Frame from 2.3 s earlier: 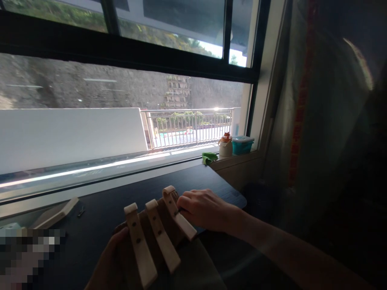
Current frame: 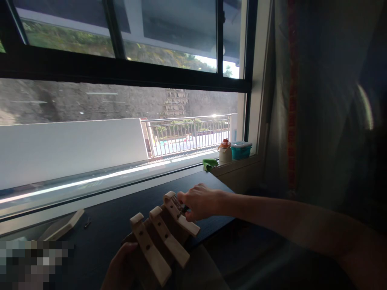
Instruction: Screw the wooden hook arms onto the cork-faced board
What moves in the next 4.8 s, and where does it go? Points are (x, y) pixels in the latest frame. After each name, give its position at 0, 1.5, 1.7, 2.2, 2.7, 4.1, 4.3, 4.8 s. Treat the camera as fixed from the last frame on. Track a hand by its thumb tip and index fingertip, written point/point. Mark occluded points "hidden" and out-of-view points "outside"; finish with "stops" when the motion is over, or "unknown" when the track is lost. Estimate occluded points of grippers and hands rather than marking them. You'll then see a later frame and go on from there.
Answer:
left hand: (141, 244)/(140, 243) (141, 247)/(137, 245) (141, 249)/(135, 248) (141, 246)/(142, 240) (141, 249)/(135, 249) (143, 245)/(135, 244) (142, 245)/(138, 244) (141, 246)/(135, 248)
right hand: (185, 215)/(182, 204) (187, 209)/(187, 203) (186, 211)/(183, 209) (185, 209)/(188, 206) (189, 209)/(186, 213) (185, 206)/(183, 202) (182, 213)/(182, 215) (181, 204)/(185, 202)

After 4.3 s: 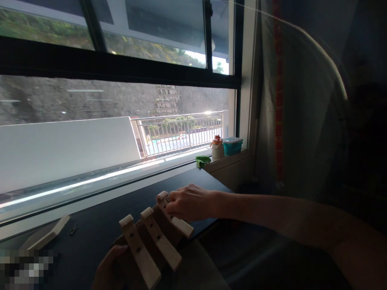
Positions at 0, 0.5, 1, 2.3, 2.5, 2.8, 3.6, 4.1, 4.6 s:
small black-handled screwdriver: (177, 205) (176, 207) (176, 208) (173, 213) (175, 216) (180, 207) (182, 206) (175, 215) (180, 203)
left hand: (134, 247)/(130, 246) (133, 248)/(127, 250) (133, 248)/(128, 251) (132, 251)/(125, 253) (132, 251)/(129, 250) (130, 249)/(130, 247) (131, 249)/(128, 248) (130, 251)/(128, 251) (134, 242)/(132, 236)
right hand: (173, 212)/(174, 214) (172, 203)/(177, 200) (176, 208)/(177, 205) (178, 210)/(175, 212) (181, 213)/(179, 216) (178, 211)/(181, 206) (181, 209)/(185, 207) (177, 207)/(176, 212) (181, 209)/(178, 202)

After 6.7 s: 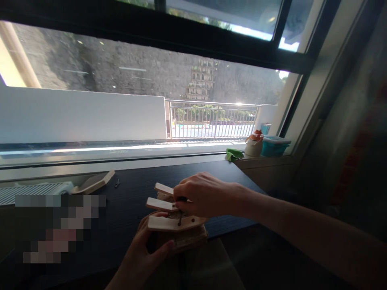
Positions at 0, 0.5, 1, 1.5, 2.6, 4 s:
small black-handled screwdriver: (182, 209) (181, 213) (181, 212) (181, 213) (181, 217) (182, 218)
left hand: (170, 238)/(169, 218) (170, 226)/(164, 208) (169, 225)/(164, 209) (170, 226)/(165, 210) (171, 228)/(167, 214) (171, 227)/(167, 214)
right hand: (178, 203)/(183, 206) (174, 207)/(177, 206) (175, 206)/(180, 206) (176, 206)/(181, 206) (175, 211)/(177, 210) (178, 217)/(176, 212)

